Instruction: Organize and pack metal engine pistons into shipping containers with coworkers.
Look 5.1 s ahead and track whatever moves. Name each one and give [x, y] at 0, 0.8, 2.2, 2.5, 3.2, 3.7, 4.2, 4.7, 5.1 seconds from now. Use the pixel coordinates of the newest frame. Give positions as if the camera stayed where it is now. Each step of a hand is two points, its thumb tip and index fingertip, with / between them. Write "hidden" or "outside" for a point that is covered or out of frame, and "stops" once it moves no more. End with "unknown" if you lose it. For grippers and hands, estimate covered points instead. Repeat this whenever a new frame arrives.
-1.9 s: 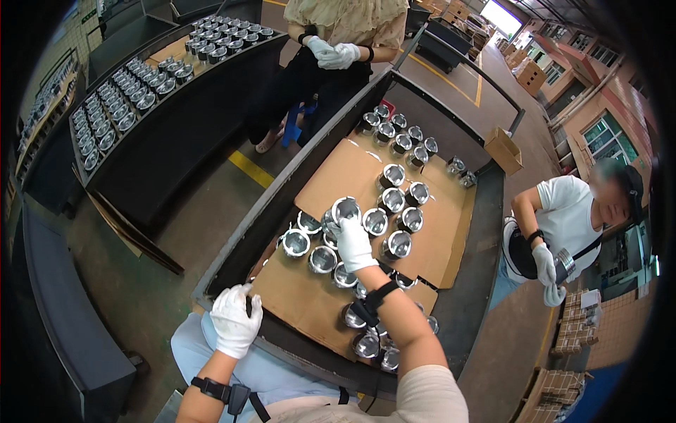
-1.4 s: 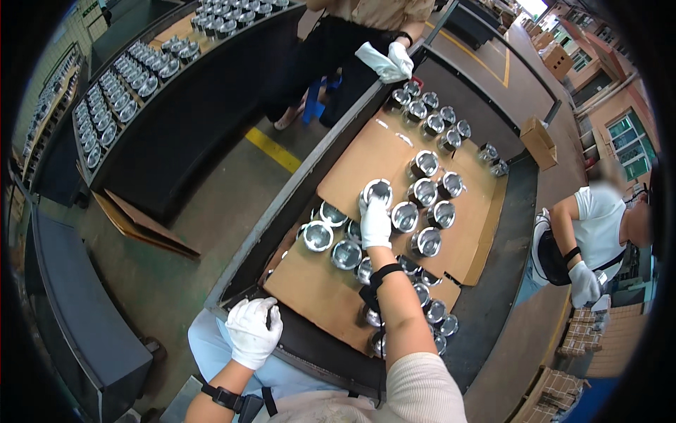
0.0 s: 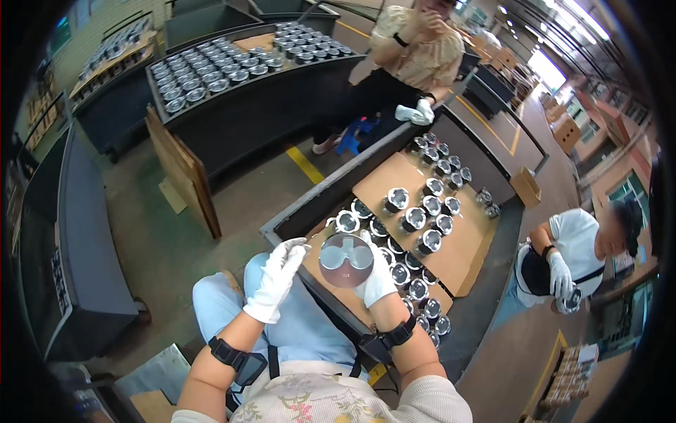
silver metal piston: [346, 260] [287, 289] [284, 289] [292, 289] [290, 283] [300, 310] [312, 304] [321, 299] [333, 303]
left hand: [300, 251]/[302, 241] [304, 317]/[262, 249] [297, 319]/[267, 269] [303, 322]/[257, 254] [299, 308]/[290, 283] [309, 331]/[268, 267] [317, 324]/[288, 270] [319, 338]/[268, 257] [318, 332]/[299, 277]
right hand: [363, 235]/[352, 234] [317, 255]/[296, 261] [314, 262]/[293, 246] [335, 254]/[283, 253] [330, 256]/[289, 258] [330, 253]/[283, 253] [337, 253]/[289, 259] [333, 289]/[313, 282] [330, 291]/[315, 285]

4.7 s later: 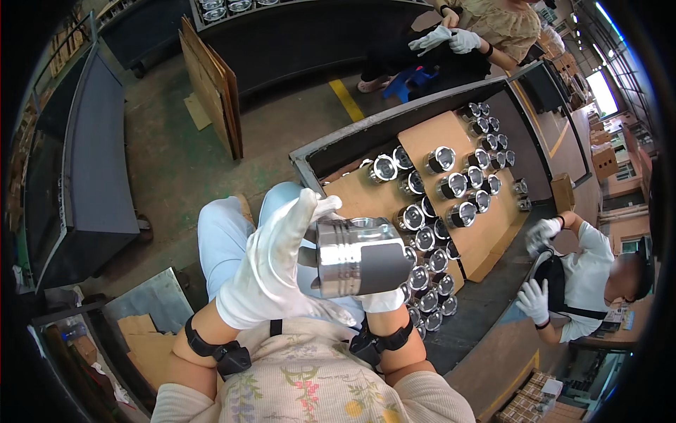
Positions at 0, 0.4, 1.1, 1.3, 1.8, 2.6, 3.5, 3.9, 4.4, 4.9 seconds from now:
silver metal piston: [359, 256] [369, 262] [369, 232] [360, 217] [303, 146] [392, 106] [414, 146] [432, 128] stops
left hand: [345, 305]/[312, 188] [344, 296]/[344, 224] [369, 226]/[370, 185] [327, 187]/[350, 185] [289, 129]/[309, 131] [303, 128]/[290, 127] [308, 201]/[295, 170] [359, 120]/[355, 127] [295, 60]/[314, 76] [252, 49]/[265, 65]
right hand: [369, 244]/[346, 230] [364, 245]/[348, 233] [392, 234]/[376, 225] [387, 224]/[377, 212] [304, 162]/[306, 157] [396, 106]/[390, 112] [408, 136]/[409, 142] [412, 93]/[415, 98] outside outside

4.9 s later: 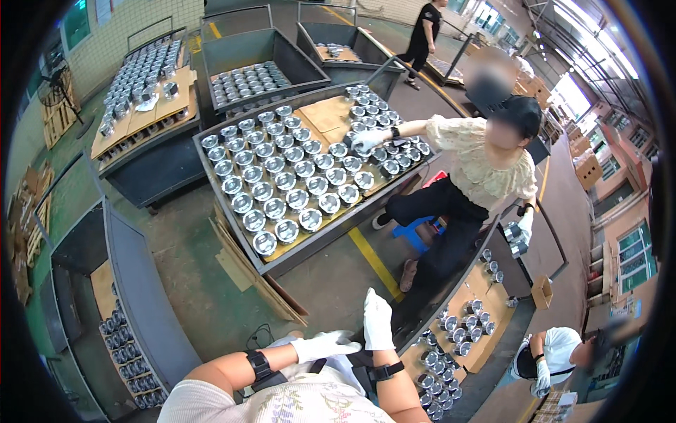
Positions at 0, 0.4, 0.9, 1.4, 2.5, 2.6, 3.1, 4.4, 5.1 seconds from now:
silver metal piston: [450, 323] [450, 323] [450, 323] [450, 323] [431, 326] [423, 334] [459, 331] [316, 129] [313, 144]
silver metal piston: [443, 311] [443, 311] [443, 311] [443, 311] [416, 312] [407, 320] [443, 336] [325, 147] [321, 160]
left hand: [353, 350]/[349, 336] [300, 332]/[293, 323] [319, 306]/[310, 305] [374, 251]/[368, 249] [405, 265]/[396, 263] [401, 267]/[393, 265] [415, 261]/[403, 258] [323, 298]/[320, 311] [315, 311]/[317, 319]
right hand: [369, 293]/[367, 311] [356, 307]/[361, 324] [389, 300]/[391, 306] [415, 277]/[415, 287] [424, 313]/[429, 314] [416, 322]/[418, 324] [455, 332]/[457, 330] [322, 134]/[316, 135] [322, 148]/[316, 148]

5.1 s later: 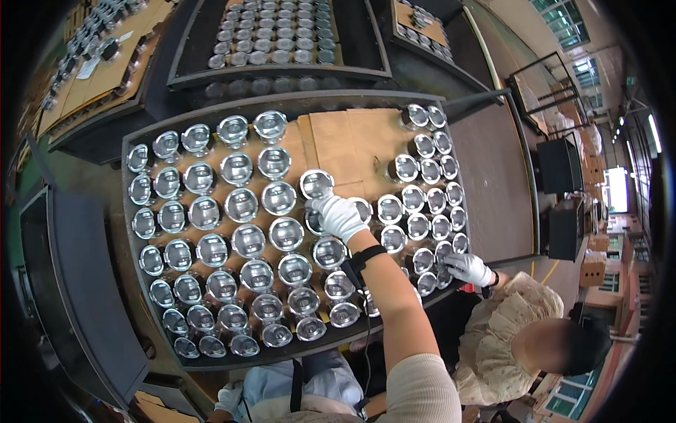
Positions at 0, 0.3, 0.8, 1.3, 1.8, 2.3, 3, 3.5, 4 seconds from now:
silver metal piston: [359, 210] [359, 210] [355, 211] [358, 138] [305, 120] [304, 115] stops
silver metal piston: hidden [366, 247] [358, 247] [357, 177] [307, 155] [310, 146] stops
silver metal piston: hidden [370, 280] [370, 280] [370, 280] [370, 280] [370, 280] [364, 275] [360, 268] [363, 269]
left hand: [239, 384]/[241, 385] [237, 380]/[238, 381] [242, 374]/[244, 374] [268, 381]/[263, 383] [277, 393]/[275, 395] [262, 384]/[257, 387] [245, 359]/[242, 353] [243, 369]/[238, 365] [243, 358]/[240, 354]
right hand: [322, 213]/[314, 208] [379, 217]/[379, 212] [351, 234]/[351, 219] [358, 161]/[356, 158] [299, 136]/[305, 130] [347, 156]/[347, 143] [366, 305]/[370, 298] [359, 285]/[362, 279] [358, 286]/[363, 280]

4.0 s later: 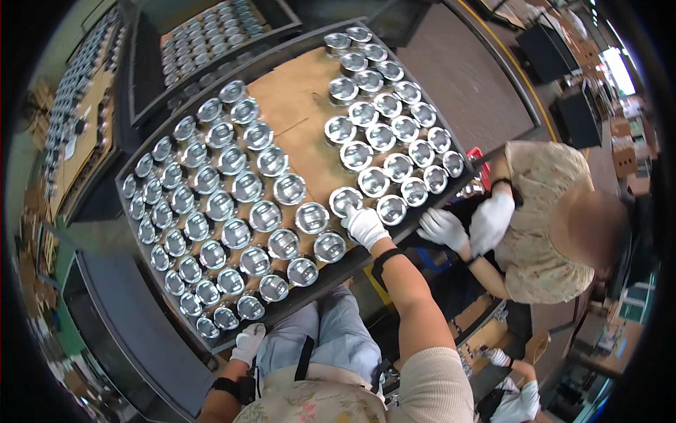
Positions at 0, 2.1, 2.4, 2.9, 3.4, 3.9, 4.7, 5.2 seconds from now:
torn cardboard sheet: hidden [209, 317] [174, 342] [171, 378] [216, 358] [218, 326] [225, 329] [214, 335]
left hand: [262, 329]/[261, 327] [251, 343]/[265, 342] [221, 350]/[227, 340] [228, 403]/[228, 381] [265, 395]/[269, 385] [271, 368]/[277, 368] [267, 369]/[276, 364] [265, 379]/[276, 374]
right hand: [345, 220]/[349, 213] [167, 279]/[165, 275] [149, 351]/[140, 350] [172, 361]/[172, 371] [180, 345]/[184, 346] [180, 273]/[183, 274] [185, 284]/[183, 272] [170, 294]/[174, 284]

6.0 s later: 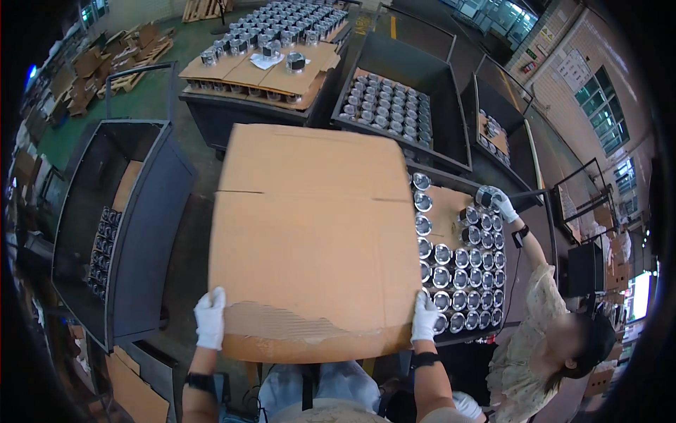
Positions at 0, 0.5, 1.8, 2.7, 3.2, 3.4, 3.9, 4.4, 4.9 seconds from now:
torn cardboard sheet: [312, 235] [350, 241] [348, 244] [354, 245] [373, 253] stops
worn brown board: [315, 348] [340, 337] [330, 333] [321, 334] [327, 327] [338, 319] stops
left hand: [219, 291]/[223, 295] [277, 276]/[272, 286] [259, 279]/[250, 272] [257, 284]/[251, 284] [274, 276]/[260, 261] [333, 308]/[324, 289] [379, 355]/[383, 346] [368, 388]/[365, 381] [311, 370]/[303, 366]
right hand: [421, 294]/[418, 296] [441, 303]/[435, 308] [413, 305]/[417, 315] [407, 310]/[408, 314] [407, 330]/[407, 330] [393, 372]/[390, 371] [377, 412]/[374, 409] outside outside

